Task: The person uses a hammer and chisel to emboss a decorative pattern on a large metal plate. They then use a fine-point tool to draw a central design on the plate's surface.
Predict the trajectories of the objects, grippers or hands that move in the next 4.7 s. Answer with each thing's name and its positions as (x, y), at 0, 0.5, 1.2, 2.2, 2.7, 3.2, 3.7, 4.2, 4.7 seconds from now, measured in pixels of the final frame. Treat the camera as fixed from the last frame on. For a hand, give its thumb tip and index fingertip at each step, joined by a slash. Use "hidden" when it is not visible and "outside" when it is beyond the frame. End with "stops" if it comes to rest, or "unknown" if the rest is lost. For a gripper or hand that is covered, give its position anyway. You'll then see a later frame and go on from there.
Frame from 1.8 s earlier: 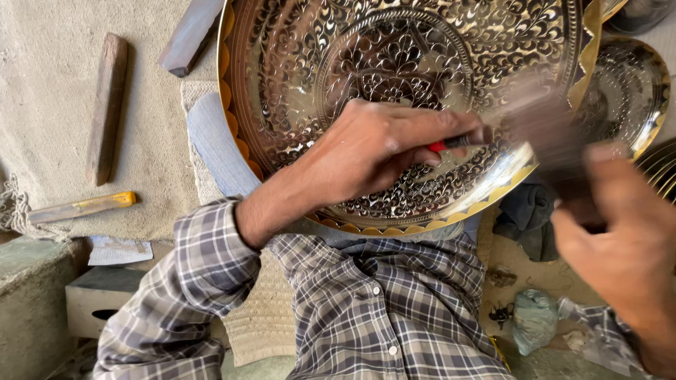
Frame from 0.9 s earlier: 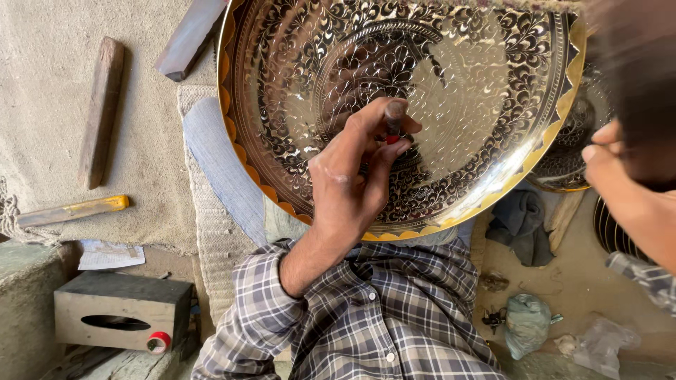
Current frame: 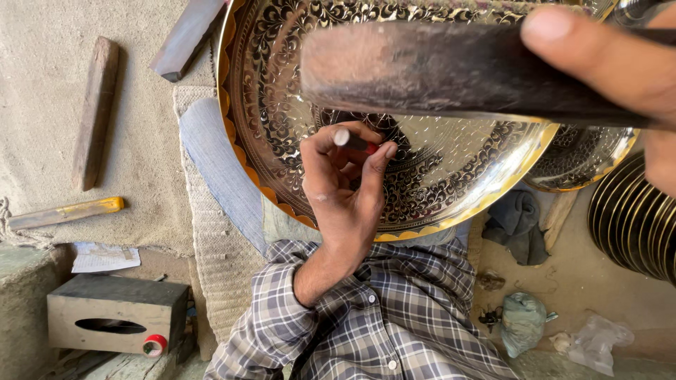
metal chisel with red band: (359, 144) (376, 141) (407, 149) (391, 147) (383, 147) (377, 93) (391, 93) (395, 91) (387, 99)
dark wooden mallet stick: (470, 72) (478, 71) (552, 123) (589, 246) (577, 212) (626, 164) (642, 77) (662, 153) (502, 43)
left hand: (385, 149)/(353, 140) (388, 147)/(374, 131) (419, 170)/(426, 152) (409, 367)/(438, 360) (357, 158)/(375, 124) (392, 105)/(386, 74) (401, 107)/(387, 61) (399, 106)/(395, 64) (394, 110)/(383, 78)
right hand: (584, 133)/(535, 73) (578, 135)/(548, 65) (580, 181)/(603, 103) (493, 214)/(598, 215) (484, 203)/(545, 180) (551, 178)/(585, 156) (562, 152)/(578, 148) (614, 130)/(642, 136) (597, 95)/(565, 57)

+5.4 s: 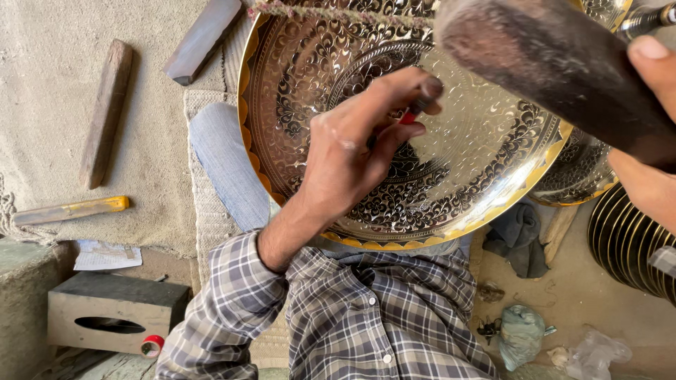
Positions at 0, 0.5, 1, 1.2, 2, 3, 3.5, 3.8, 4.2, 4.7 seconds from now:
metal chisel with red band: (416, 109) (437, 118) (462, 138) (410, 99) (419, 111) (414, 113) (378, 104) (436, 119) (453, 127) (461, 155)
dark wooden mallet stick: (560, 76) (548, 112) (622, 131) (567, 124) (540, 100) (533, 112) (513, 70) (579, 96) (571, 128) (617, 232)
left hand: (414, 114)/(426, 77) (429, 130)/(454, 90) (430, 149)/(494, 113) (415, 111)/(428, 76) (413, 121)/(425, 83) (404, 114)/(423, 85) (396, 109)/(381, 73) (420, 133)/(445, 94) (423, 137)/(470, 104) (421, 145)/(491, 139)
right hand: (619, 140)/(615, 105) (594, 182)/(626, 141) (556, 197)/(608, 156) (566, 185)/(623, 127) (595, 160)/(609, 88) (585, 161)/(598, 116) (603, 111)/(574, 53) (601, 156)/(604, 128) (594, 188)/(623, 151) (550, 217)/(629, 197)

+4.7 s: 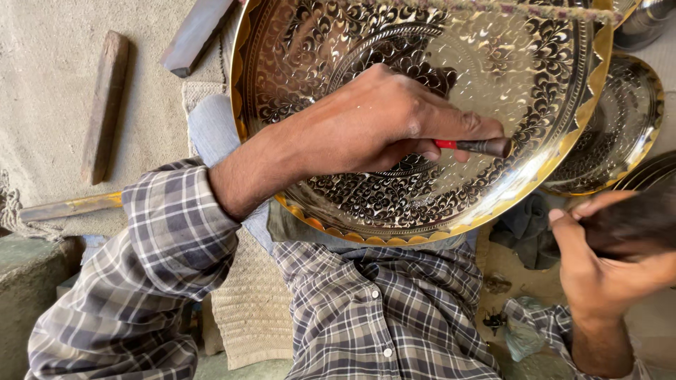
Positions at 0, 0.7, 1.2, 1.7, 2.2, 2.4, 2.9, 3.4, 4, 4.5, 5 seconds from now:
metal chisel with red band: (468, 146) (483, 144) (480, 135) (398, 95) (426, 105) (454, 117) (479, 160) (402, 97) (382, 121) (374, 104) (405, 104)
dark wooden mallet stick: (632, 224) (602, 193) (581, 156) (561, 76) (539, 85) (567, 110) (627, 202) (569, 102) (495, 84) (508, 69) outside
left hand: (426, 137)/(500, 129) (449, 147)/(523, 128) (431, 138)/(511, 115) (404, 108)/(390, 73) (426, 112)/(436, 79) (434, 124)/(471, 89) (436, 154)/(509, 147) (407, 107)/(404, 69) (392, 119)/(368, 105) (401, 114)/(375, 88) (411, 117)/(409, 82)
right hand: (561, 208)/(646, 188) (529, 228)/(627, 211) (557, 203)/(649, 170) (621, 137)/(626, 87) (596, 117)/(611, 90) (598, 156)/(615, 147) (543, 212)/(624, 177) (613, 168)/(647, 124) (587, 111)/(550, 78) (622, 104)/(560, 55) (614, 134)/(611, 90)

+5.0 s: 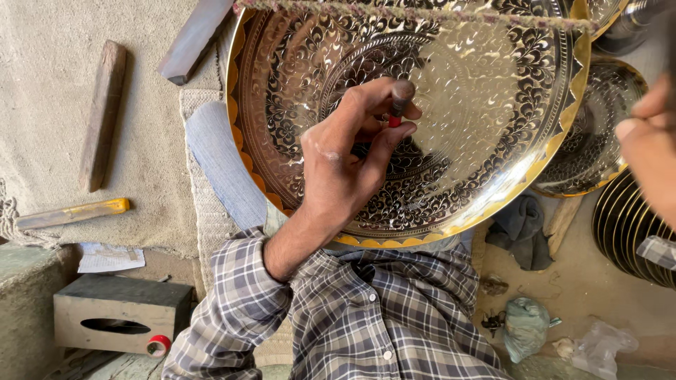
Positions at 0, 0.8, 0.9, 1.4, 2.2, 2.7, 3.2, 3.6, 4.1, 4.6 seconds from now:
metal chisel with red band: (398, 109) (458, 142) (458, 145) (443, 119) (375, 123) (373, 117) (402, 108) (414, 117) (432, 96) (411, 110)
dark wooden mallet stick: (665, 47) (545, 148) (616, 141) (598, 112) (485, 85) (484, 59) (513, 62) (531, 93) (573, 110) (535, 96)
left hand: (405, 122)/(401, 88) (425, 158)/(477, 132) (430, 157)/(478, 129) (421, 137)/(454, 96) (384, 123)/(372, 108) (387, 126)/(370, 112) (403, 115)/(397, 91) (410, 118)/(427, 93) (425, 120)/(449, 77) (400, 126)/(419, 89)
right hand: (602, 136)/(597, 93) (548, 190)/(600, 148) (554, 193)/(633, 140) (581, 184)/(609, 164) (546, 118)/(560, 95) (539, 118)/(545, 76) (564, 123)/(577, 63) (598, 142)/(628, 76) (584, 184)/(623, 136) (606, 144)/(608, 113)

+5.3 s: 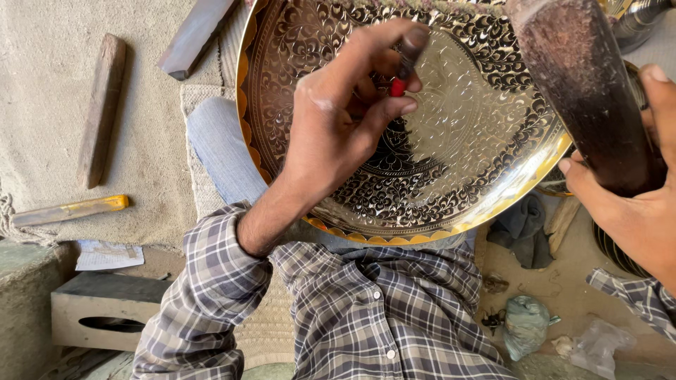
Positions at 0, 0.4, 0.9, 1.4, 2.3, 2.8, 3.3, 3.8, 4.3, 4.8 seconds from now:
metal chisel with red band: (405, 69) (428, 80) (417, 82) (372, 89) (435, 101) (458, 137) (450, 182) (465, 169) (458, 183) (455, 187)
dark wooden mallet stick: (589, 95) (660, 157) (593, 73) (546, 46) (645, 97) (584, 165) (582, 255) (532, 233) (574, 266) (511, 232)
left hand: (410, 101)/(412, 40) (411, 107)/(433, 50) (407, 102)/(423, 53) (385, 102)/(363, 64) (417, 122)/(444, 78) (430, 139)/(488, 116) (431, 187)/(491, 185) (429, 180)/(470, 162) (427, 189)/(499, 185) (422, 189)/(492, 196)
right hand: (571, 163)/(641, 77) (614, 157)/(625, 161) (595, 129)/(604, 115) (592, 97)/(601, 78) (589, 150)/(610, 120) (540, 209)/(633, 171) (494, 235)/(586, 245) (487, 244)/(560, 239) (497, 250)/(581, 264) (498, 246)/(559, 262)

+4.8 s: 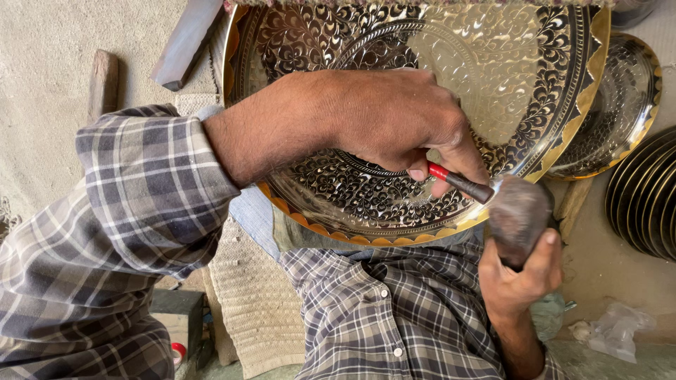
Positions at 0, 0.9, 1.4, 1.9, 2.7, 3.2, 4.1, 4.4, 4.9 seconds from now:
metal chisel with red band: (458, 182) (441, 120) (390, 98) (424, 109) (462, 157) (373, 94) (451, 137) (455, 165) (452, 111)
dark wooden mallet stick: (520, 222) (581, 187) (595, 132) (607, 81) (586, 183) (571, 127) (568, 154) (587, 197) (571, 181)
left hand: (425, 185)/(497, 188) (430, 126)/(470, 100) (397, 116)/(388, 83) (405, 128)/(424, 90) (422, 156)/(473, 150) (389, 107)/(377, 71) (431, 145)/(479, 118) (421, 168)/(483, 152) (437, 140)/(477, 79)
right hand: (508, 236)/(571, 250) (536, 208)/(619, 192) (631, 153)/(636, 150) (593, 137)/(604, 112) (555, 207)/(610, 188) (590, 171)/(638, 138) (568, 204)/(619, 158) (531, 209)/(620, 197) (486, 219)/(533, 198)

